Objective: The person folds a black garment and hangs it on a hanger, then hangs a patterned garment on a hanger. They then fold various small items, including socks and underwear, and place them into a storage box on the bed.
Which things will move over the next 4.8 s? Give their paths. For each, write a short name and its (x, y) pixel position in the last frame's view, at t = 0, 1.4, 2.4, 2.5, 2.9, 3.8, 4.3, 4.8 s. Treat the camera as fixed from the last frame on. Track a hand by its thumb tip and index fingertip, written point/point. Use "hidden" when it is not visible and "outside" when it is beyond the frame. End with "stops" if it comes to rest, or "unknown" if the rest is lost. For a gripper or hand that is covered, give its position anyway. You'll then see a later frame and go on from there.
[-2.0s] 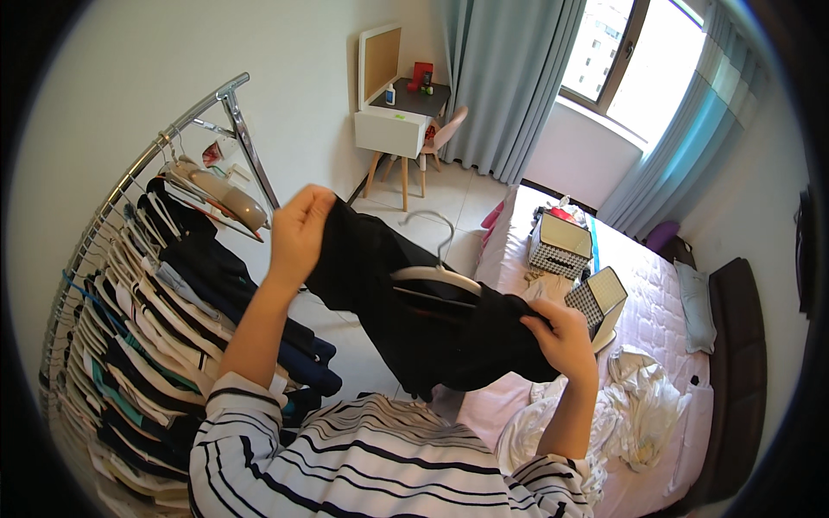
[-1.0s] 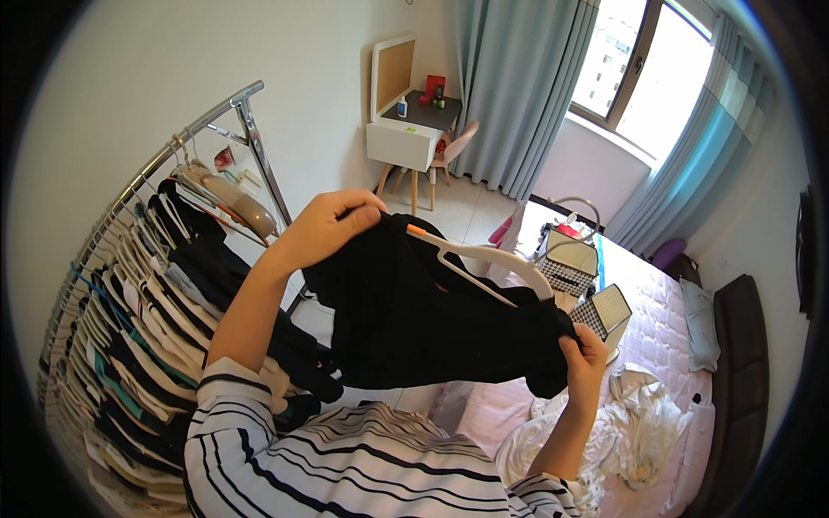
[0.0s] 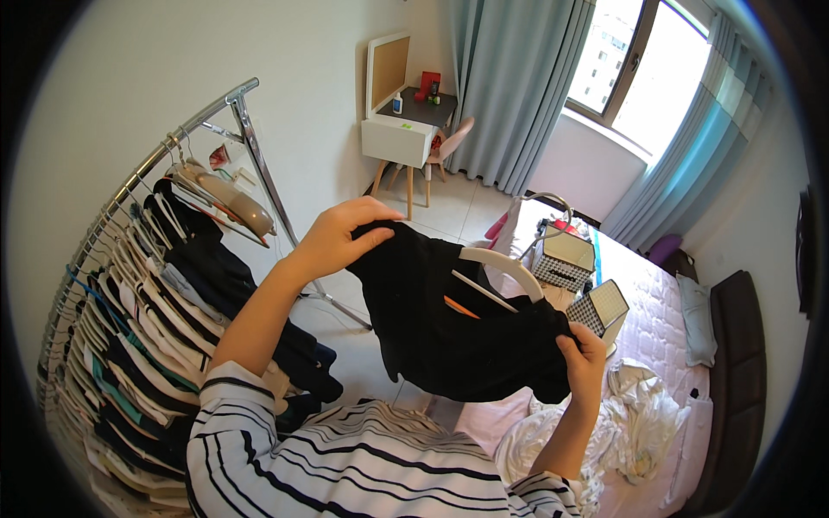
black garment: (447, 330) (411, 292) (400, 320) (397, 317) (335, 280) (246, 236) (247, 246) (257, 304)
white hanger with orange grips: (503, 264) (373, 173) (259, 222) (249, 221) (189, 183) (170, 195) (169, 191) (185, 194)
left hand: (384, 234)/(397, 217) (322, 184)/(323, 176) (260, 239)/(251, 217) (250, 236)/(238, 212) (210, 220)/(207, 199) (213, 249)/(203, 225) (235, 264)/(225, 236) (307, 280)/(308, 243)
right hand: (559, 338)/(557, 329) (468, 260)/(461, 239) (390, 296)/(367, 261) (372, 292)/(352, 256) (258, 241)/(249, 209) (227, 248)/(233, 239) (249, 264)/(243, 251) (321, 269)/(324, 239)

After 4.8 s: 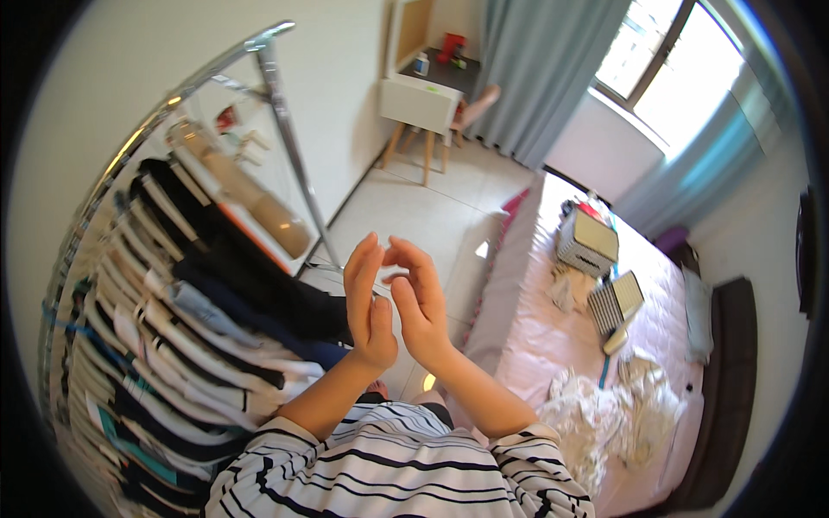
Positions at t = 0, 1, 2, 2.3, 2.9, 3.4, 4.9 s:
heart-print pajama shirt: hidden (616, 480) (583, 475) (586, 471) (568, 435) (599, 433) (578, 444)
left hand: (382, 300)/(380, 250) (561, 462)/(564, 461) (562, 473)/(555, 478) (550, 461)/(542, 464) (518, 409)/(510, 407) (562, 425)/(557, 416) (534, 436)/(530, 421)
right hand: (397, 282)/(397, 242) (571, 458)/(576, 455) (556, 481)/(572, 496) (556, 480)/(556, 482) (529, 451)/(535, 451) (551, 441)/(555, 442) (547, 470)/(552, 451)

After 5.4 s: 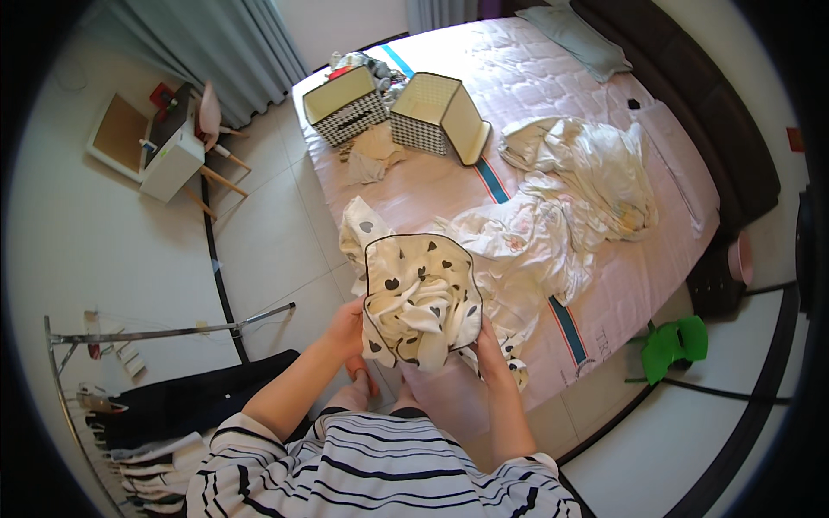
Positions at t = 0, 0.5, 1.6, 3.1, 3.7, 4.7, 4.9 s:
heart-print pajama shirt: (417, 295) (342, 292) (146, 318) (186, 357) (167, 358) (155, 386) (155, 387)
left hand: (373, 300)/(396, 293) (269, 299)/(274, 288) (107, 328)/(95, 320) (199, 372)/(195, 356) (153, 385)/(157, 374) (130, 377)/(130, 368) (130, 378)/(132, 369)
right hand: (468, 322)/(465, 312) (393, 257)/(382, 248) (204, 243)/(185, 222) (160, 332)/(145, 327) (149, 283)/(145, 284) (101, 391)/(101, 387) (96, 386)/(94, 383)

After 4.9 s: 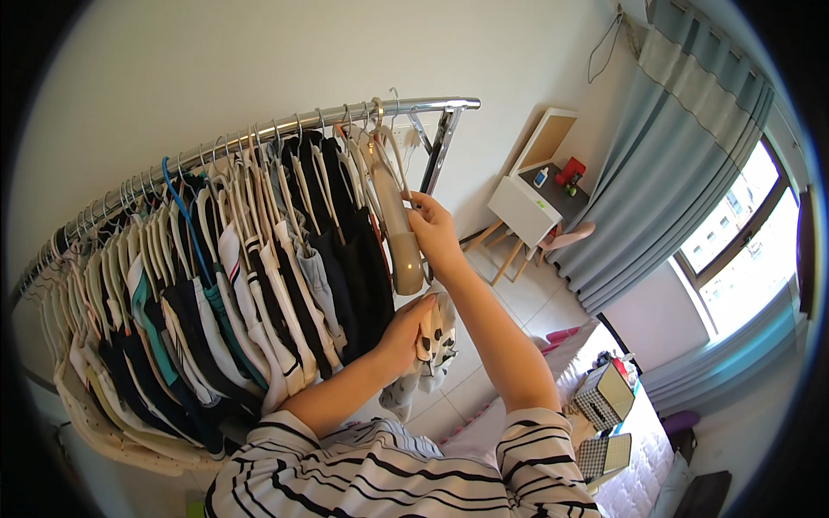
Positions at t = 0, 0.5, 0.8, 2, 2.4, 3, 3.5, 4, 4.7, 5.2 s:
heart-print pajama shirt: (431, 350) (456, 389) (475, 405) (499, 357) (526, 407) (542, 410) (502, 397) (537, 388) (544, 393) (541, 408)
thin gray-beige hanger: (395, 155) (462, 209) (549, 277) (525, 408) (559, 390) (572, 408) (525, 370) (536, 358) (571, 380) (598, 391)
left hand: (430, 298)/(441, 299) (491, 362)/(494, 371) (495, 352)/(501, 360) (548, 392)/(574, 379) (545, 375)/(566, 360) (542, 381)/(552, 370) (499, 334)/(509, 326) (508, 356)/(519, 346) (510, 261)/(511, 259) (551, 292)/(553, 276)
right hand: (406, 212)/(400, 198) (487, 264)/(480, 251) (553, 360)/(554, 345) (518, 407)/(507, 400) (546, 418)/(539, 426) (557, 422)/(552, 404) (550, 414)/(555, 410) (584, 401)/(593, 392) (596, 429)/(597, 426) (624, 448)/(617, 447)

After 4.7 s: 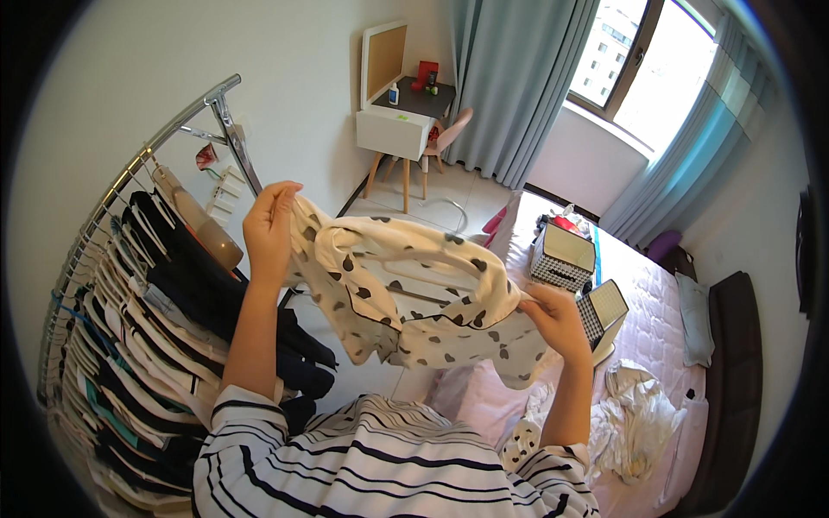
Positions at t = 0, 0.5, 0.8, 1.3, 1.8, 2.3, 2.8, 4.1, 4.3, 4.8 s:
heart-print pajama shirt: (414, 298) (442, 311) (454, 308) (458, 300) (435, 307) (432, 302) (414, 304) (253, 191) (251, 190) (265, 250)
thin gray-beige hanger: (421, 272) (477, 267) (464, 263) (481, 256) (472, 261) (456, 254) (400, 242) (205, 166) stops
left hand: (293, 192)/(300, 189) (332, 197)/(328, 180) (371, 224)/(376, 205) (382, 236)/(386, 221) (380, 247)/(381, 237) (349, 236)/(352, 232) (322, 212)/(322, 207) (254, 212)/(237, 190) (261, 213)/(247, 190) (317, 238)/(312, 209)
right hand: (523, 306)/(523, 301) (571, 313)/(566, 313) (560, 315)/(559, 313) (562, 308)/(558, 308) (550, 292)/(550, 286) (560, 288)/(561, 282) (476, 305)/(463, 278) (252, 187)/(243, 169) (270, 197)/(260, 175) (343, 247)/(334, 209)

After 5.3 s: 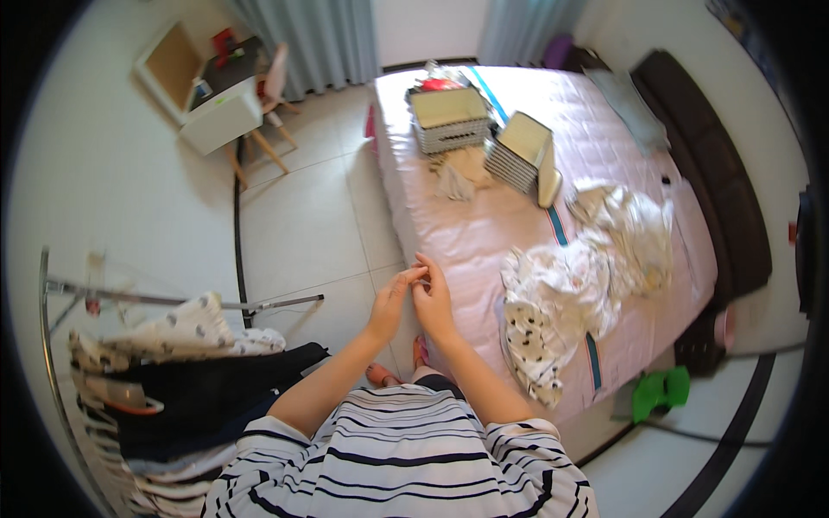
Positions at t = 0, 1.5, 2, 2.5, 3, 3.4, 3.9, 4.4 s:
heart-print pajama shorts: (531, 350) (460, 332) (355, 367) (273, 345) (270, 333) (240, 392) (191, 513) outside
left hand: (403, 279)/(422, 272) (427, 347)/(424, 327) (347, 345)/(343, 330) (232, 274)/(228, 257) (220, 297)/(222, 285) (229, 355)/(230, 341) (195, 423)/(184, 410) (175, 415)/(171, 406)
right hand: (415, 282)/(417, 257) (407, 365)/(403, 355) (366, 391)/(370, 384) (356, 397)/(357, 386) (369, 259)/(369, 254) (342, 285)/(342, 280) (244, 372)/(236, 365) (133, 398)/(100, 380)

